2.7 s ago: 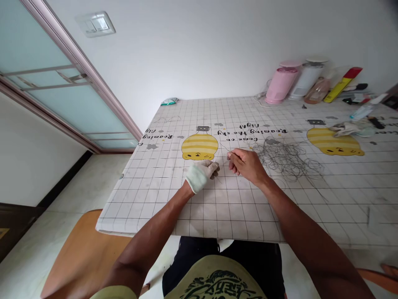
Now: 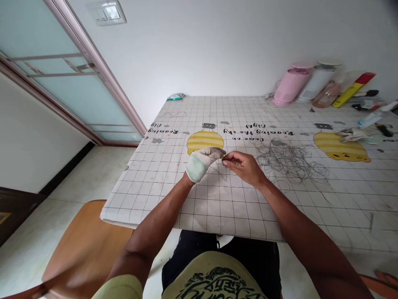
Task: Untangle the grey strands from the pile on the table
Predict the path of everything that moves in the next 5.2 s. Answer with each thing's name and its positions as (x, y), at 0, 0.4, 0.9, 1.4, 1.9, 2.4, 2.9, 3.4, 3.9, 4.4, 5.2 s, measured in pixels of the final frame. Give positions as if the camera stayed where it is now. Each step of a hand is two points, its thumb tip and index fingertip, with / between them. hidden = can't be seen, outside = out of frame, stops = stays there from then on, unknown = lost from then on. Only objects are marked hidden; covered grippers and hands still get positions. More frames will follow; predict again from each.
left hand: (220, 152)/(222, 157) (211, 142)/(210, 138) (219, 157)/(223, 161) (216, 159)/(217, 158) (215, 157)/(220, 158) (217, 157)/(220, 155) (219, 163)/(223, 161) (218, 164)/(218, 166) (218, 163)/(219, 163) (214, 158)/(217, 159) (215, 159)/(218, 161)
right hand: (224, 161)/(224, 162) (233, 156)/(232, 159) (232, 157)/(227, 151) (231, 158)/(224, 151) (233, 156)/(225, 150) (236, 155)/(227, 148) (236, 156)/(227, 150) (235, 157)/(225, 150) (234, 155)/(228, 152) (241, 149)/(231, 150) (234, 157)/(233, 157)

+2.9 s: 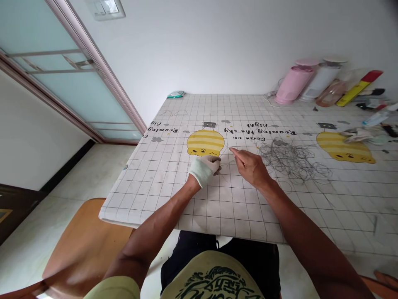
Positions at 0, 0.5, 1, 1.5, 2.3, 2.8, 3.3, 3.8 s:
right hand: (237, 156)/(228, 150) (236, 157)/(226, 150) (235, 155)/(229, 151) (242, 149)/(232, 149) (235, 157)/(234, 157) (232, 155)/(232, 156) (233, 154)/(231, 154) (229, 155)/(225, 158)

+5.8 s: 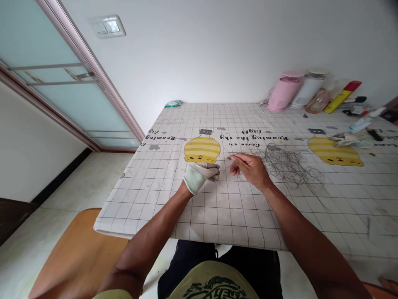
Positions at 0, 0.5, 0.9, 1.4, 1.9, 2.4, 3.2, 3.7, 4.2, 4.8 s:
thin grey strand: (224, 162) (224, 161) (225, 162) (224, 161) (219, 161) (202, 142) (181, 123) (178, 121) stops
left hand: (218, 170)/(219, 169) (218, 169)/(220, 168) (219, 169)/(221, 165) (216, 165)/(219, 165) (203, 154)/(209, 160) unknown
right hand: (233, 158)/(227, 161) (232, 158)/(227, 161) (233, 158)/(228, 162) (233, 158)/(228, 162) (234, 156)/(228, 157) (204, 134)/(205, 138) (192, 119)/(194, 120) (207, 122)/(210, 124) (241, 157)/(241, 161) (221, 177)/(221, 181)

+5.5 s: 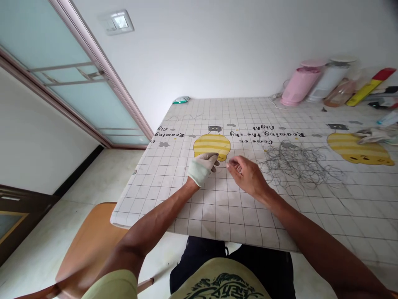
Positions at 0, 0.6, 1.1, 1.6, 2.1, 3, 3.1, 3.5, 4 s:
thin grey strand: (227, 163) (228, 158) (222, 160) (220, 157) (222, 159) (232, 157) stops
left hand: (216, 156)/(220, 156) (221, 163)/(225, 166) (217, 162)/(221, 167) (215, 155)/(219, 160) (216, 156)/(219, 159) unknown
right hand: (228, 164)/(230, 164) (235, 156)/(228, 156) (232, 160)/(220, 160) (227, 162)/(223, 153) (227, 162)/(227, 164) (240, 150)/(241, 153) (239, 151)/(240, 154) (236, 154)/(237, 157) (237, 154)/(239, 157)

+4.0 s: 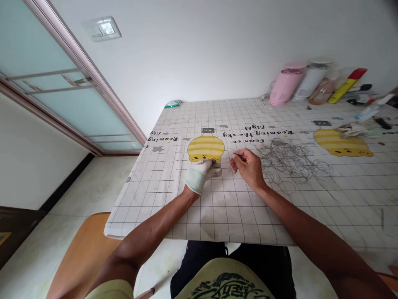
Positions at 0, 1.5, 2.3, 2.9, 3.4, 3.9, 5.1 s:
thin grey strand: (226, 160) (224, 162) (216, 164) (221, 163) (219, 164) (228, 157) (225, 161)
left hand: (216, 160)/(215, 162) (220, 163)/(216, 151) (211, 158)/(215, 162) (213, 166)/(218, 168) (212, 165)/(217, 170) (216, 161)/(216, 160) (216, 162)/(220, 167)
right hand: (232, 154)/(234, 157) (227, 161)/(227, 163) (219, 165)/(220, 166) (225, 164)/(224, 163) (227, 166)/(221, 165) (236, 157)/(233, 153) (231, 159)/(231, 159)

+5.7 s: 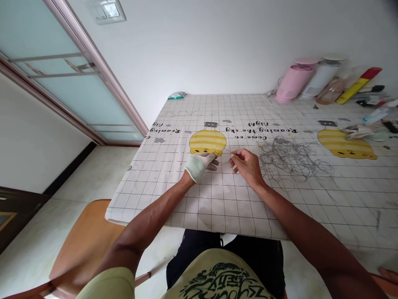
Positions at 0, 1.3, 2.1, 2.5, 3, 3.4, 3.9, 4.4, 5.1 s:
thin grey strand: (225, 155) hidden (203, 112) stops
thin grey strand: hidden hidden hidden (250, 153) (261, 148) (266, 143) (256, 148) stops
left hand: (215, 154)/(218, 158) (217, 158)/(220, 158) (207, 151)/(211, 153) (208, 153)/(211, 154) (212, 151)/(214, 157) (219, 150)/(221, 157) (252, 153)/(251, 148) unknown

